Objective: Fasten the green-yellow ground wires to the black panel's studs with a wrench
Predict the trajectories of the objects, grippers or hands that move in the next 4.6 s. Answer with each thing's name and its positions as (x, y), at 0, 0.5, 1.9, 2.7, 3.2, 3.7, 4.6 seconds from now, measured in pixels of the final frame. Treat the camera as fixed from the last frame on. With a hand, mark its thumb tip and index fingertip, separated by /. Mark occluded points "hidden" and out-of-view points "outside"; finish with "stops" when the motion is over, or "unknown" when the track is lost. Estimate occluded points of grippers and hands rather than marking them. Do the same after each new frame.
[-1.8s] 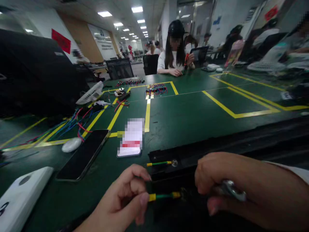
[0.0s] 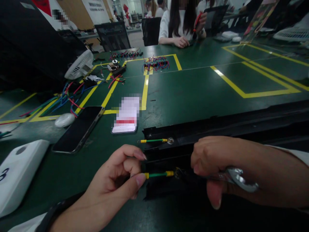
silver open-end wrench: (220, 177) (217, 185) (208, 179) (206, 197) (209, 188) (212, 180) (209, 178)
left hand: (144, 170)/(143, 160) (142, 175)/(143, 168) (138, 174)/(149, 172) (134, 178)/(146, 173) (132, 179)/(144, 170) (134, 173)/(140, 157) (133, 173)/(139, 157)
right hand: (195, 177)/(213, 183) (193, 187)/(202, 193) (193, 185)/(192, 186) (184, 192)/(201, 213) unknown

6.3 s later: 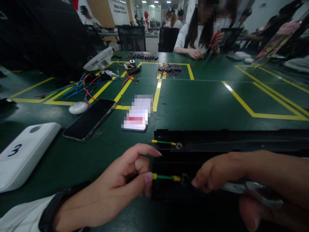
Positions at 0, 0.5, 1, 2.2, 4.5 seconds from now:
silver open-end wrench: hidden hidden hidden (228, 186) (237, 187)

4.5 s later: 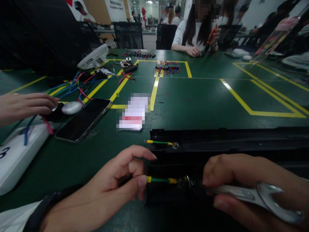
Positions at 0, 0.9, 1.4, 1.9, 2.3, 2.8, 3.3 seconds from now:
silver open-end wrench: (234, 192) (232, 199) (244, 181) (230, 195) (230, 198) (233, 202) (235, 205)
right hand: (210, 201)/(207, 194) (218, 199)/(209, 208) (220, 184)/(223, 189) (206, 198)/(208, 201) (211, 190)/(205, 196) unknown

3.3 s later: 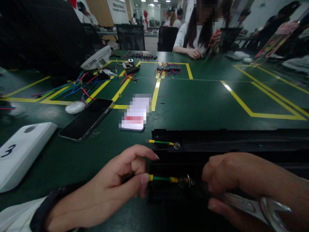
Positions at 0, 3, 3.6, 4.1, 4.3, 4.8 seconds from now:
silver open-end wrench: (235, 201) hidden (242, 167) (232, 183) (232, 186) (235, 187)
left hand: (149, 173)/(157, 158) (148, 171)/(148, 166) (150, 170)/(149, 166) (151, 170)/(149, 167) stops

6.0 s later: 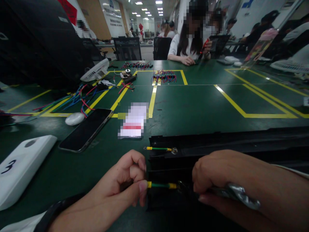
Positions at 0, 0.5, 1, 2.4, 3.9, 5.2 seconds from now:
silver open-end wrench: (220, 191) (224, 190) (227, 186) hidden (227, 169) (217, 189)
right hand: (207, 191)/(204, 199) (210, 193)/(211, 203) (209, 195)/(213, 198) unknown

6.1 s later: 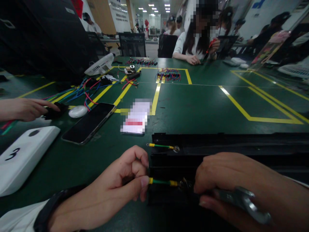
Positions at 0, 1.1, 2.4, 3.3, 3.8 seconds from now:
silver open-end wrench: (224, 195) (248, 175) hidden (226, 190) (226, 188)
right hand: (208, 194)/(201, 199) (217, 191)/(214, 186) unknown

